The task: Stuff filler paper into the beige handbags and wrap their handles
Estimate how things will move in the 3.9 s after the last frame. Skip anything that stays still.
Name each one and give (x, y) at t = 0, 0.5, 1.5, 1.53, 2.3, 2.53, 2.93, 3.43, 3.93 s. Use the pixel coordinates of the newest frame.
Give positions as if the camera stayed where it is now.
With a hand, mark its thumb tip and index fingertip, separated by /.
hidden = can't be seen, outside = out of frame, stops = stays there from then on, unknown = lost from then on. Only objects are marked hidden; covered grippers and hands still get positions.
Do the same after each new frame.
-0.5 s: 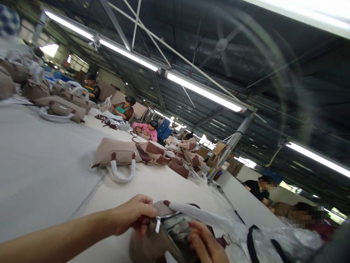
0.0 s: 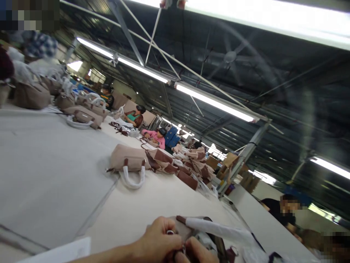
beige handbag with white-wrapped handles: (200, 245) (190, 255) outside outside (191, 262) (189, 256) (187, 257) (188, 256) outside
left hand: (177, 247)/(178, 244) (183, 252)/(183, 252) (194, 252)/(191, 255) (193, 252)/(191, 256) (180, 242)/(179, 244) (177, 238)/(176, 241) (174, 238)/(175, 239) (163, 225)/(157, 224) (150, 224)/(157, 220)

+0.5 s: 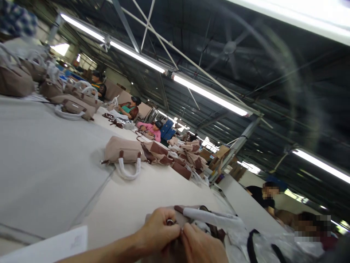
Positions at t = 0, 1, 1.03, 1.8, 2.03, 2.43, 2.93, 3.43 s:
beige handbag with white-wrapped handles: (183, 237) (189, 250) (189, 250) (184, 243) (182, 238) (181, 239) (181, 238) (173, 255)
left hand: (177, 235)/(177, 235) (187, 234)/(184, 238) (187, 235)/(185, 238) (175, 227)/(173, 228) (171, 224)/(171, 225) (169, 224)/(170, 225) (159, 212)/(153, 211) (146, 212)/(153, 208)
right hand: (188, 233)/(185, 241) (213, 228)/(208, 226) (213, 228)/(209, 227) (209, 232)/(202, 230) (209, 239)/(200, 237) (207, 253)/(200, 242) (223, 261)/outside unknown

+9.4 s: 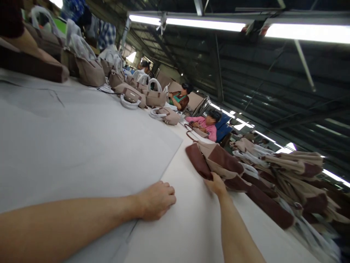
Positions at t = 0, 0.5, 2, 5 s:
flat beige and maroon handbag: (214, 168) (212, 209) hidden hidden
flat beige and maroon handbag: (221, 159) (209, 181) (232, 244) (207, 224)
sheet of white filler paper: (87, 146) (87, 146) (87, 146) (59, 155)
left hand: (169, 208)/(169, 208) (166, 202)/(169, 206) outside (74, 207)/(85, 208)
right hand: (206, 179)/(207, 174) (175, 191)/(175, 180) unknown

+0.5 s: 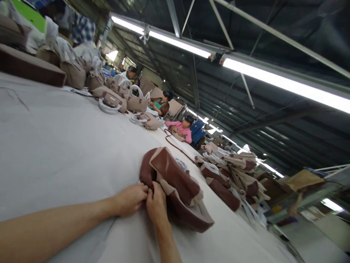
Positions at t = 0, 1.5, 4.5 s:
flat beige and maroon handbag: (176, 179) (183, 218) (169, 208)
sheet of white filler paper: (66, 150) (66, 150) (35, 166)
left hand: (143, 202)/(146, 206) (185, 240)/(188, 241) (55, 213)/(65, 214)

